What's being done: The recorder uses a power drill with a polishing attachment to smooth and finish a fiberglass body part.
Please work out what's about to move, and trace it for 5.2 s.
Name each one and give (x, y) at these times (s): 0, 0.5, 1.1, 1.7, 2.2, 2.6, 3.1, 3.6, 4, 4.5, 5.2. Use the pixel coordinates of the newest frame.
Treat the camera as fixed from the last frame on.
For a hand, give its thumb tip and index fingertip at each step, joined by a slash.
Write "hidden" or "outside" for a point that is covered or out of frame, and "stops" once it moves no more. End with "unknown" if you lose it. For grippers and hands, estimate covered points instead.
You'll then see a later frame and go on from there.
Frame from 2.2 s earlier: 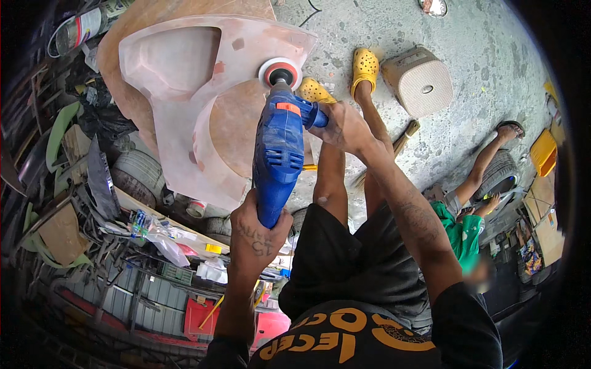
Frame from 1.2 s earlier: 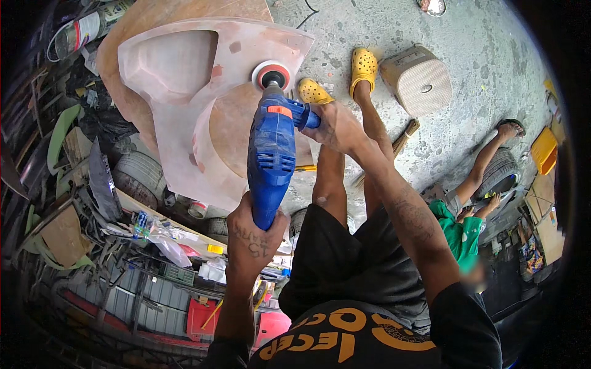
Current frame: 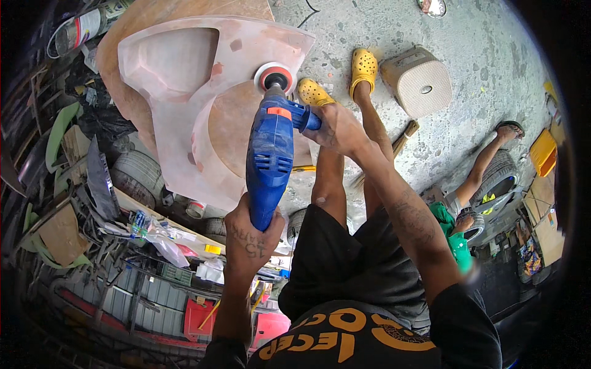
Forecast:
blue power drill with polishing disc: (272, 145) (283, 135) (298, 137) (287, 167) (272, 119) (270, 112) (276, 107) (280, 108) (295, 108) (282, 106) (298, 104)
left hand: (276, 211)/(265, 204) (285, 205)/(273, 198) (318, 201)/(298, 205) (297, 238)/(294, 239) (278, 186)/(281, 188) (276, 176)/(283, 183) (285, 172)/(287, 178) (289, 174)/(288, 179) (307, 177)/(298, 184) (294, 175)/(289, 179) (310, 175)/(301, 179)
right hand: (305, 133)/(312, 120) (318, 125)/(326, 113) (336, 126)/(339, 112) (325, 147)/(326, 134) (322, 104)/(326, 90) (323, 97)/(324, 82) (328, 94)/(329, 79) (328, 94)/(331, 80) (334, 93)/(342, 81) (329, 91)/(332, 79) (339, 92)/(342, 78)

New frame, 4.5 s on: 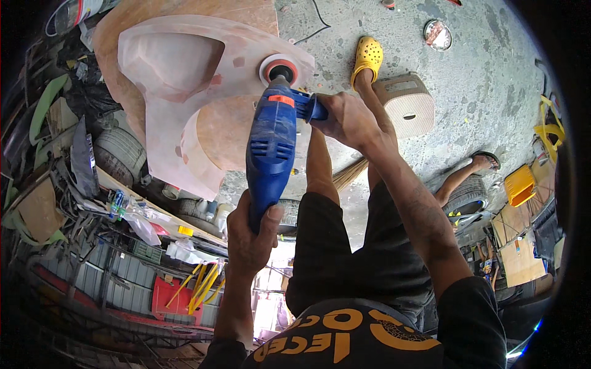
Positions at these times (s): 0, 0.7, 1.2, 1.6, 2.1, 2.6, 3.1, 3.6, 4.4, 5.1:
blue power drill with polishing disc: (273, 136) (287, 136) (269, 134) (273, 138) (280, 146) (279, 146) (272, 149) (272, 145) (275, 136) (275, 136)

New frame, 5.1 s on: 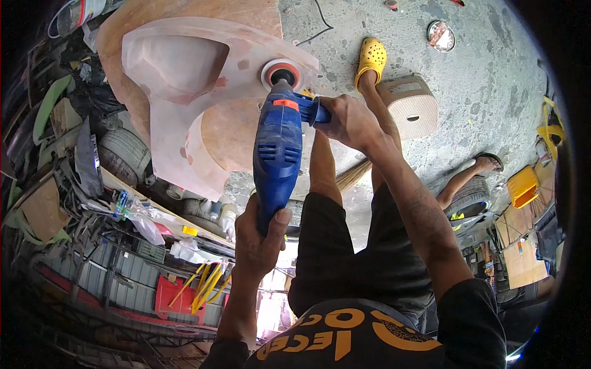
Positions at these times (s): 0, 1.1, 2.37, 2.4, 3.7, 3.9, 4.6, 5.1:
blue power drill with polishing disc: (279, 139) (276, 134) (270, 130) (268, 130) (291, 143) (288, 144) (295, 143) (299, 144)
left hand: (285, 208)/(280, 204) (284, 204)/(279, 201) (279, 201)/(277, 198) (277, 200)/(275, 198) (298, 213)/(290, 208) (296, 213)/(289, 207) (303, 213)/(295, 208) (308, 214)/(298, 210)
right hand: (319, 126)/(323, 111) (319, 119)/(320, 106) (314, 113)/(319, 98) (313, 113)/(317, 98) (326, 126)/(333, 114) (325, 127)/(328, 115) (329, 127)/(335, 114) (337, 129)/(340, 115)

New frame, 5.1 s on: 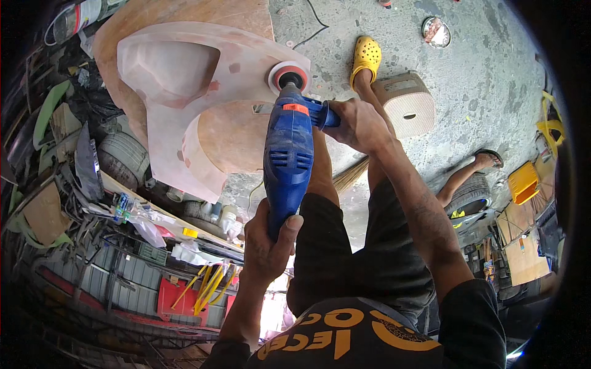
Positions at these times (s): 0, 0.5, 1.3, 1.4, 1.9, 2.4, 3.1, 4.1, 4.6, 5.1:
blue power drill with polishing disc: (290, 146) (293, 146) (285, 150) (288, 149) (293, 152) (287, 156) (292, 158) (292, 157) (293, 157) (285, 159)
right hand: (329, 130)/(332, 115) (326, 128)/(334, 116) (319, 132)/(326, 119) (323, 132)/(329, 118) (326, 134)/(331, 120) (323, 138)/(325, 122) (326, 140)/(329, 123) (326, 139)/(329, 122) (326, 138)/(329, 122) (320, 140)/(321, 122)

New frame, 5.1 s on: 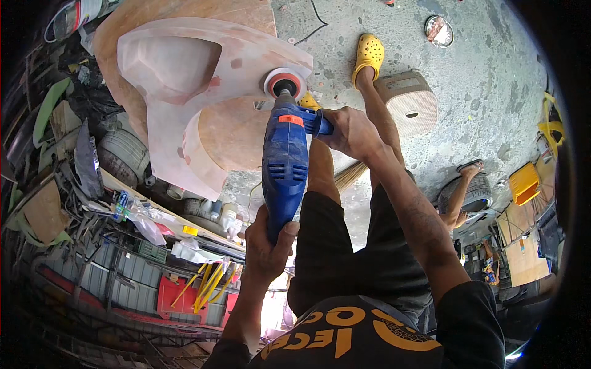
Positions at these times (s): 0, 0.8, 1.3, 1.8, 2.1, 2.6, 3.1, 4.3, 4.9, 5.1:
blue power drill with polishing disc: (286, 157) (271, 152) (279, 151) (269, 147) (276, 147) (275, 145) (273, 143) (276, 140) (265, 137) (263, 136)
left hand: (294, 221)/(286, 211) (279, 218)/(273, 212) (287, 219)/(281, 211) (277, 213)/(276, 210) (283, 214)/(281, 210) (283, 213)/(282, 206) (282, 212)/(280, 208) (285, 210)/(283, 202) (276, 206)/(277, 204) (274, 204)/(276, 202)
right hand: (322, 138)/(322, 120) (309, 131)/(312, 118) (318, 128)/(322, 116) (312, 126)/(315, 113) (318, 126)/(321, 112) (316, 124)/(321, 112) (315, 122)/(318, 107) (319, 117)/(323, 104) (310, 115)/(312, 102) (308, 112)/(309, 100)

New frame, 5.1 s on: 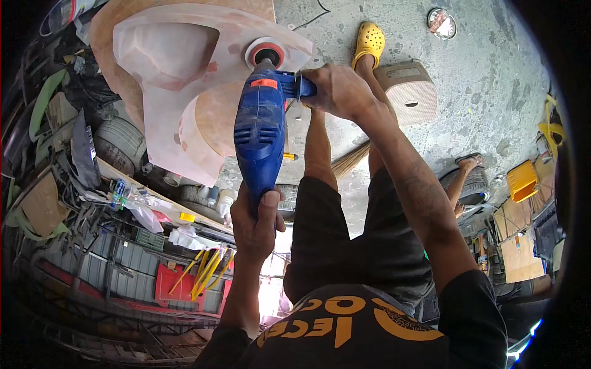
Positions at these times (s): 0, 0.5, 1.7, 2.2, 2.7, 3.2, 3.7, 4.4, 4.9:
blue power drill with polishing disc: (260, 122) (273, 128) (268, 138) (282, 133) (271, 146) (280, 143) (264, 147) (281, 141) (276, 138)
left hand: (271, 190)/(273, 188) (279, 197)/(280, 189) (279, 202)/(282, 200) (291, 201)/(288, 197) (281, 206)/(285, 204) (291, 207)/(285, 202) (274, 206)/(276, 204) (295, 205)/(283, 199) (294, 204)/(280, 199)
right hand: (307, 98)/(308, 86) (315, 105)/(317, 92) (311, 113)/(310, 99) (319, 111)/(322, 96) (311, 118)/(313, 105) (317, 117)/(317, 103) (306, 121)/(303, 105) (316, 118)/(319, 103) (309, 114)/(311, 98)

